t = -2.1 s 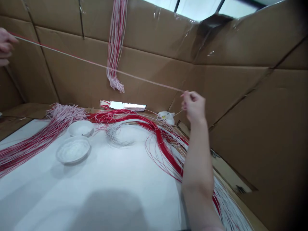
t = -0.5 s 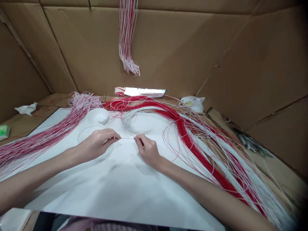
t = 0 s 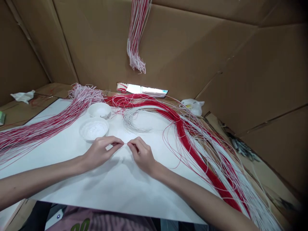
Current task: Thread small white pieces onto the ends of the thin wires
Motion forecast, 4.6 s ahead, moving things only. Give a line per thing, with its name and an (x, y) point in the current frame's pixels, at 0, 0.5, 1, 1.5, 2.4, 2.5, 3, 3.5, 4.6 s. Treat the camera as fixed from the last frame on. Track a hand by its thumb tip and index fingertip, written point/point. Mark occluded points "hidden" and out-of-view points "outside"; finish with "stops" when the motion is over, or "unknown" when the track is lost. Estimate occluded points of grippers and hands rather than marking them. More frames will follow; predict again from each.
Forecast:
thin red and white wire pair: (126, 144) (125, 145) (125, 146) (122, 152) (121, 154) (122, 153) (124, 149) (124, 149) (131, 141)
left hand: (121, 145)/(124, 145) (119, 149)/(121, 147) (119, 149)/(119, 148) (119, 151)/(120, 152) (121, 153)/(121, 155) (121, 153)/(121, 154) (95, 127)/(97, 128) (95, 129)/(95, 133) (110, 146)/(115, 151)
right hand: (131, 144)/(128, 146) (132, 145)/(131, 148) (133, 146)/(130, 148) (126, 153)/(125, 153) (125, 154)/(121, 155) (125, 154)/(121, 154) (128, 149)/(126, 153) (129, 149)/(126, 153) (135, 141)/(132, 144)

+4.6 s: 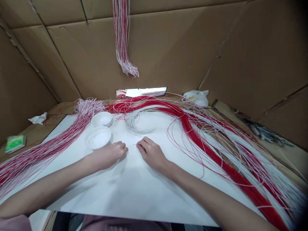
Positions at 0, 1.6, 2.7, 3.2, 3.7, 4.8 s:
left hand: (115, 152)/(120, 157) (110, 152)/(114, 159) (102, 140)/(102, 144) (101, 137)/(98, 143) (113, 148)/(111, 154) (102, 139)/(101, 144)

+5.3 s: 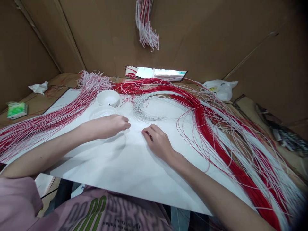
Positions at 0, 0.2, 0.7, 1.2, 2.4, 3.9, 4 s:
left hand: (124, 128)/(122, 134) (126, 131)/(122, 136) (106, 121)/(106, 123) (105, 117)/(103, 121) (118, 132)/(120, 138) (111, 135)/(114, 142) (112, 135)/(115, 141)

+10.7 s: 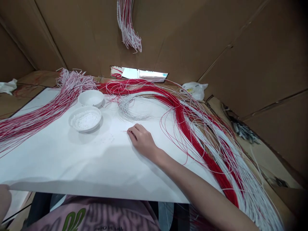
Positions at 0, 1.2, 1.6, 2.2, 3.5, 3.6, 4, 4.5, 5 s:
thin red and white wire pair: (125, 132) (126, 131) (126, 131) (127, 130) (123, 139) (123, 139) (123, 140) stops
right hand: (130, 132)/(128, 134) (130, 132)/(128, 134) (130, 132)/(128, 134) (131, 130)/(128, 133) (127, 139)/(126, 141) (127, 140)/(125, 141) (126, 141)/(125, 142) stops

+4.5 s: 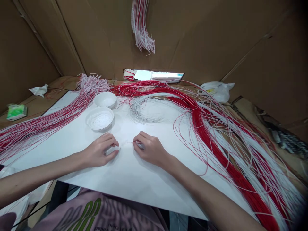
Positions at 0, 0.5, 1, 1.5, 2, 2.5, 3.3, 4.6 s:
thin red and white wire pair: (132, 142) (131, 142) (132, 141) (130, 144) (130, 142) (131, 138) (132, 135) (128, 143)
left hand: (117, 150)/(120, 148) (121, 147)/(124, 149) (129, 141)/(129, 139) (127, 144)/(127, 142) (121, 130)/(121, 129) (105, 99)/(106, 101) (103, 120)/(104, 124) (127, 141)/(128, 140)
right hand: (136, 142)/(135, 144) (136, 142)/(133, 145) (135, 145)/(134, 146) (135, 148)/(134, 151) (135, 144)/(133, 146) (135, 140)/(133, 142) (136, 135)/(135, 138) (134, 149)/(132, 147)

